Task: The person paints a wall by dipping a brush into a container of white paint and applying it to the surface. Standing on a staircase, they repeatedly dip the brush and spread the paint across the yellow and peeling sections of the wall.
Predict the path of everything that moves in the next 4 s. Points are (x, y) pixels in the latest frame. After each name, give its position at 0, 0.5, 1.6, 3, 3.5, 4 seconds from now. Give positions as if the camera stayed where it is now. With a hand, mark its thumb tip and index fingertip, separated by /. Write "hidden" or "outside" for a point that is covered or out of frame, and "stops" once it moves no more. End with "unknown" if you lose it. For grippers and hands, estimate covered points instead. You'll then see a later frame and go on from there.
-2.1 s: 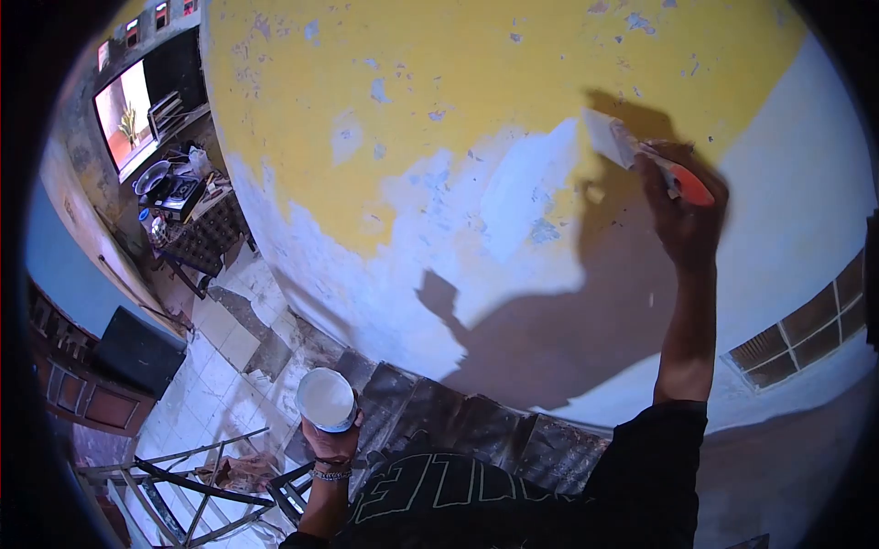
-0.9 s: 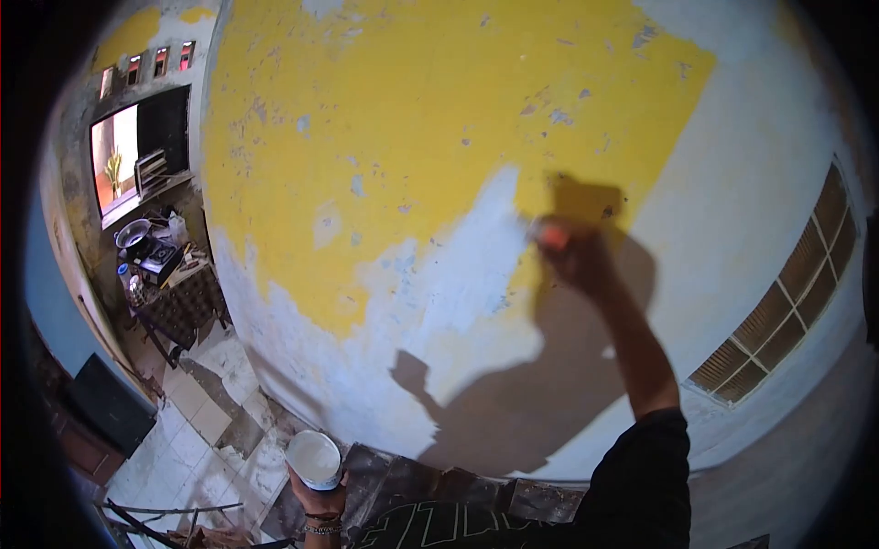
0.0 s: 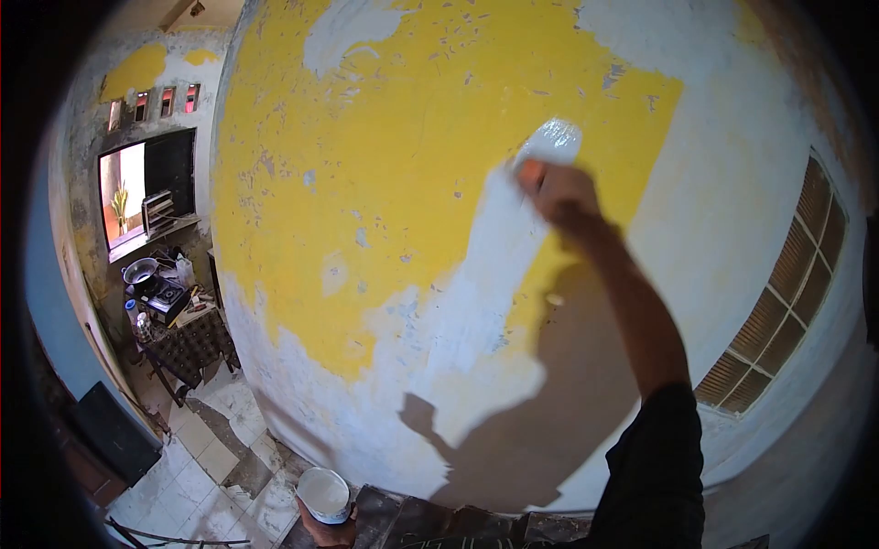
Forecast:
paintbrush with orange handle: (526, 172) (495, 225) (494, 400) (423, 395) (430, 387) (602, 257)
small paint container: (324, 495) (325, 499) (335, 498) (325, 514) (323, 511) (341, 491)
left hand: (295, 495)/(319, 483) (295, 499)/(318, 484) (303, 494)/(328, 483) (295, 515)/(316, 500) (298, 514)/(314, 498) (316, 489)/(337, 479)
right hand: (522, 166)/(532, 184) (488, 244)/(490, 240) (495, 414)/(497, 413) (426, 404)/(427, 404) (435, 395)/(431, 394) (589, 267)/(589, 257)

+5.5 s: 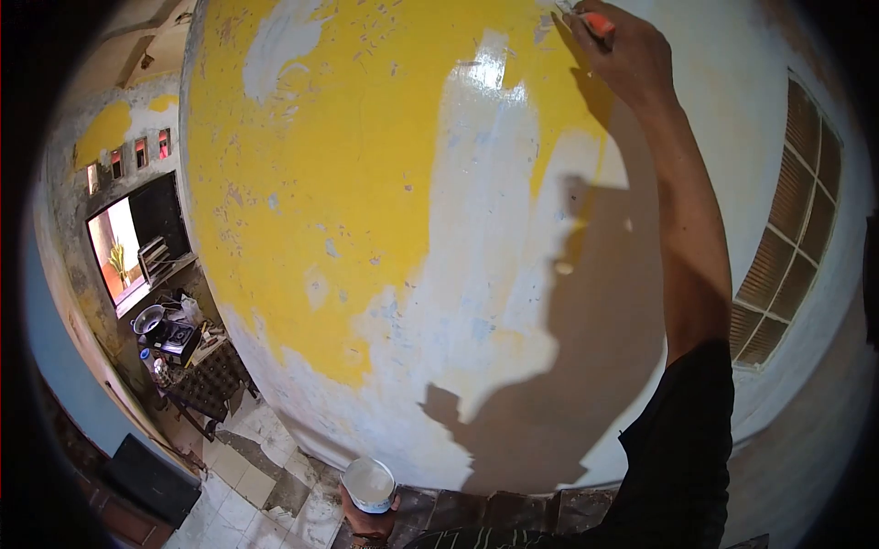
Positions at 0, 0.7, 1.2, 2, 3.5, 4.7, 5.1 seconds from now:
paintbrush with orange handle: (580, 16) (583, 49) (550, 273) (576, 290) (511, 379) (520, 300) (459, 425)
small paint container: (369, 486) (366, 482) (371, 478) (386, 480) (378, 497) (368, 500) (364, 503)
left hand: (338, 483)/(364, 469) (337, 480)/(365, 470) (364, 481)/(369, 467) (392, 484)/(378, 467) (355, 496)/(375, 485) (341, 498)/(363, 489) (332, 501)/(359, 490)
right hand: (570, 30)/(575, 27) (568, 45)/(584, 60) (545, 289)/(555, 285) (571, 315)/(574, 311) (507, 401)/(510, 396) (513, 323)/(513, 321) (462, 435)/(456, 434)

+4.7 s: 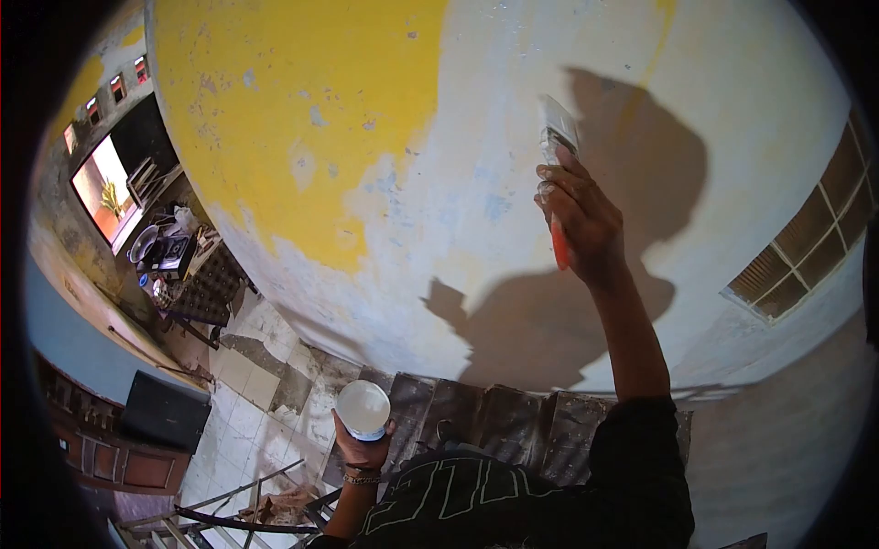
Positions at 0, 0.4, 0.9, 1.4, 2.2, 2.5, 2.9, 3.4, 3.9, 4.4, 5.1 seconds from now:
paintbrush with orange handle: (558, 176) (463, 319) (449, 308) (679, 50) (615, 198) hidden (723, 133) (635, 287) (702, 185) (692, 219) (637, 335)
small paint container: (363, 410) (358, 415) (358, 411) (358, 389) (375, 364) (377, 362) (359, 393) (386, 376) (451, 334) (533, 332) (528, 395)
left hand: (334, 410)/(357, 397) (324, 415)/(353, 399) (327, 412)/(353, 396) (330, 387)/(358, 373) (345, 371)/(375, 359) (346, 373)/(375, 360) (370, 405)/(365, 380) (410, 396)/(391, 363) (426, 329)/(452, 315) (489, 344)/(516, 310) (473, 403)/(501, 372)
right hand: (545, 204)/(546, 201) (466, 331)/(459, 329) (452, 333)/(448, 331) (682, 67)/(679, 66) (620, 218)/(616, 210) unknown

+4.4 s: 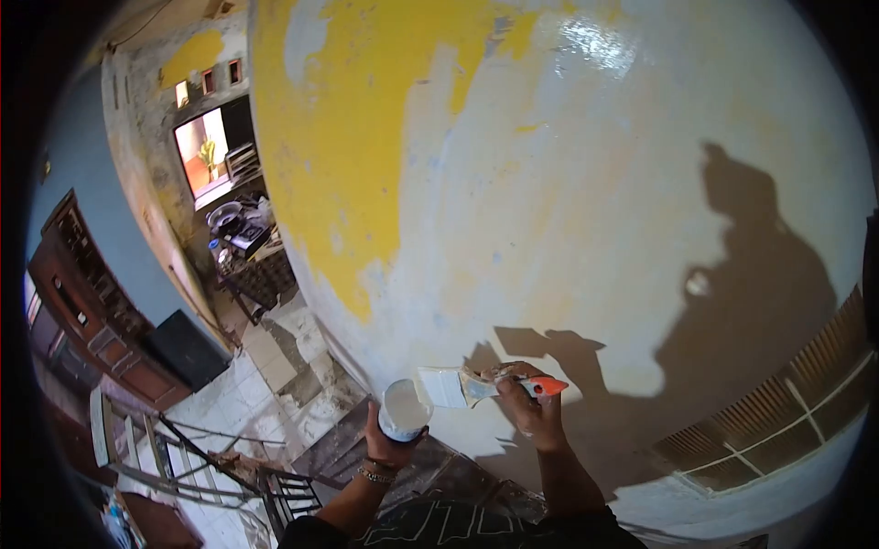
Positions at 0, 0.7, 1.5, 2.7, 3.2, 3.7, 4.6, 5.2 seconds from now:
paintbrush with orange handle: (489, 387) (404, 435) (413, 429) (433, 426) (472, 403) (479, 392) outside hidden
small paint container: (404, 410) (383, 445) (393, 443) (396, 418) (393, 410) (407, 387) (364, 425) (321, 456)
left hand: (367, 403)/(401, 393) (349, 430)/(376, 423) (353, 433)/(380, 424) (358, 411)/(390, 402) (354, 403)/(388, 392) (366, 382)/(405, 371) (324, 418)/(362, 405) (284, 457)/(312, 440)
right hand: (499, 382)/(495, 382) (407, 422)/(408, 421) (413, 414)/(419, 415) (455, 444)/(446, 422) (488, 400)/(490, 375) (478, 408)/(487, 375) outside outside

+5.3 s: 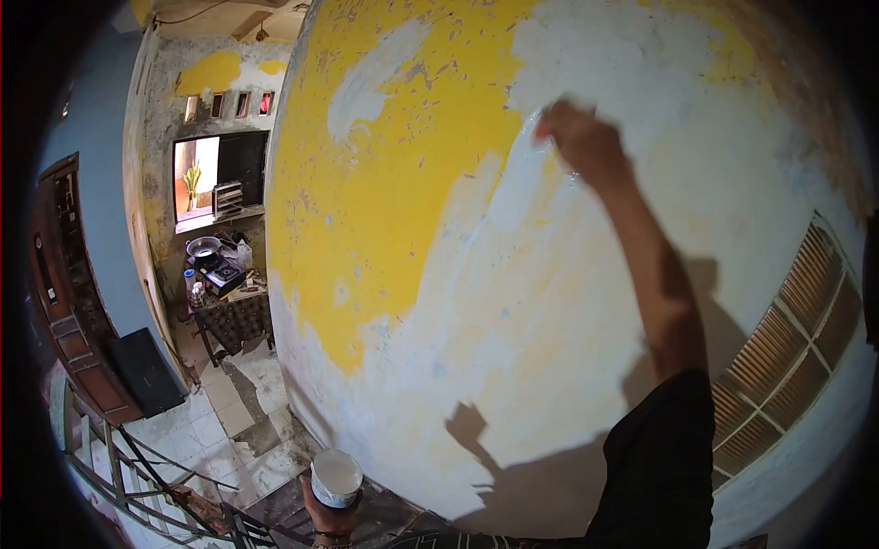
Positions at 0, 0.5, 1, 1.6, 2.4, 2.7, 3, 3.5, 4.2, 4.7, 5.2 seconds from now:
paintbrush with orange handle: (547, 126) (594, 119) (503, 273) (521, 268) (449, 199) (438, 214) (478, 79) (383, 335) (394, 327) (427, 118) (401, 303)
small paint container: (335, 479) (336, 484) (336, 486) (339, 485) (329, 491) (325, 490) (329, 488) (318, 498) (322, 506) (318, 500) (315, 497)
left hand: (299, 478)/(325, 465) (301, 483)/(325, 469) (300, 483)/(326, 469) (303, 483)/(329, 470) (296, 493)/(318, 479) (294, 493)/(313, 481) (296, 487)/(317, 475) (287, 502)/(306, 488) (290, 509)/(308, 497) (287, 504)/(304, 489) (283, 502)/(300, 486)
right hand: (553, 131)/(546, 133) (575, 113)/(593, 114) (504, 278)/(505, 270) (524, 270)/(518, 270) (452, 202)/(437, 202) (431, 217)/(439, 213) (474, 78)/(475, 72) (382, 339)/(385, 340) (397, 325)/(393, 324) (418, 116)/(430, 117) (406, 305)/(399, 305)

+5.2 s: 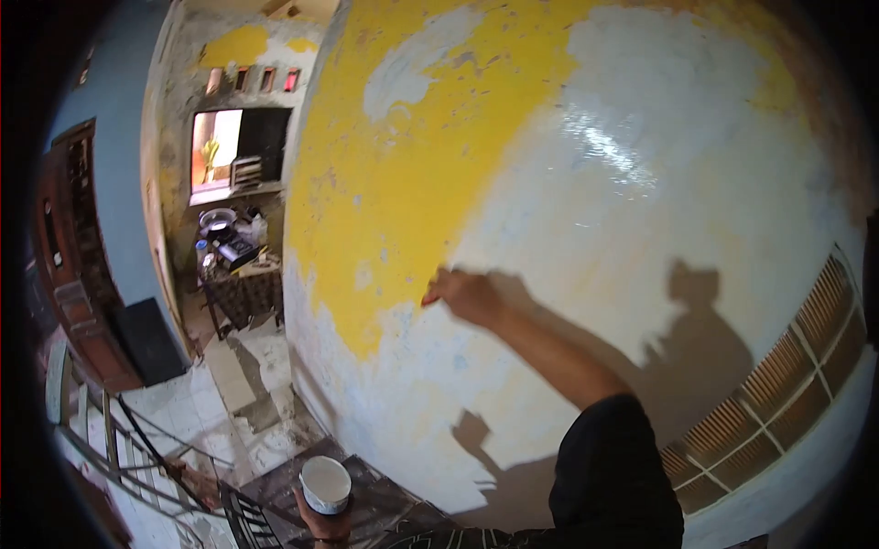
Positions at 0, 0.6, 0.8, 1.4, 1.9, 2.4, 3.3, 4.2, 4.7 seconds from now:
paintbrush with orange handle: (437, 292) (716, 93) (668, 141) (605, 269) (522, 392) (640, 281) (477, 398) (428, 460) (422, 441)
small paint container: (325, 486) (351, 468) (357, 472) (351, 475) (349, 477) (347, 478) (325, 504) (330, 525) (341, 527)
left hand: (292, 490)/(310, 474) (318, 465)/(340, 452) (325, 466)/(348, 456) (320, 470)/(343, 459) (319, 471)/(342, 463) (324, 473)/(338, 463) (293, 500)/(316, 489) (294, 520)/(315, 506) (307, 518)/(327, 506)
right hand: (442, 295)/(434, 294) (708, 87)/(711, 89) (674, 141)/(666, 136) (608, 263)/(609, 266) (518, 402)/(517, 401) (631, 279)/(641, 277) (480, 399)/(479, 393) (424, 462)/(426, 459) (421, 444)/(420, 443)

